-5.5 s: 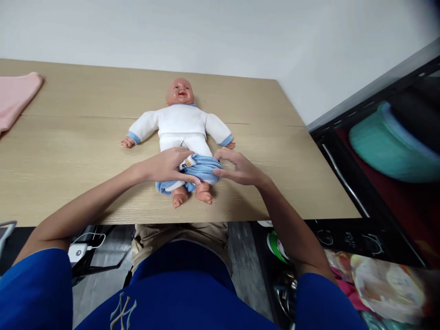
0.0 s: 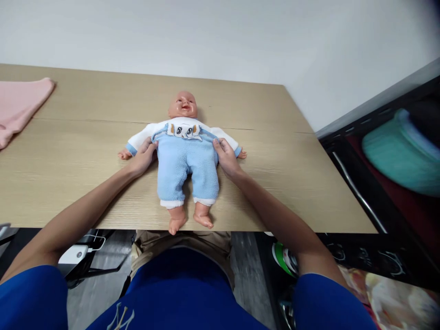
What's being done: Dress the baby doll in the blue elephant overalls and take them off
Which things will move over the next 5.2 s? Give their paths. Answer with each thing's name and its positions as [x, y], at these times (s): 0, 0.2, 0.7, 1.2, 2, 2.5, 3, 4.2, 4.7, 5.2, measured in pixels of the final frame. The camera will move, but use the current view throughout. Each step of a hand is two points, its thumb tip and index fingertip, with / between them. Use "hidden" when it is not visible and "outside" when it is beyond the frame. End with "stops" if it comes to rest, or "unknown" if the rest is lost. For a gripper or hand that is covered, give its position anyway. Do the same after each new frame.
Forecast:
right hand: [214, 138]/[212, 145] [214, 137]/[212, 141] [217, 135]/[215, 141] [213, 137]/[217, 132] [149, 137]/[141, 133] [163, 124]/[146, 118] [156, 121]/[148, 121] [166, 123]/[172, 127] [176, 119]/[183, 123] [176, 122]/[180, 124]

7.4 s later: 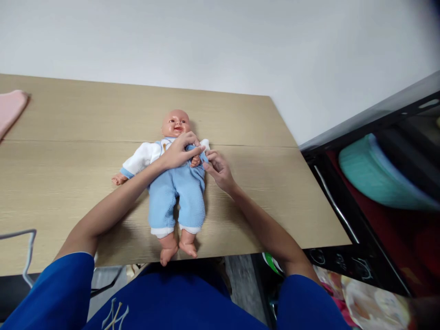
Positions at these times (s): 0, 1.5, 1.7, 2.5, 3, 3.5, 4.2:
left hand: [206, 148]/[198, 151] [190, 143]/[192, 141] [189, 144]/[191, 141] [192, 146]/[195, 143] [207, 163]/[202, 162] [197, 158]/[203, 153] [207, 158]/[204, 148]

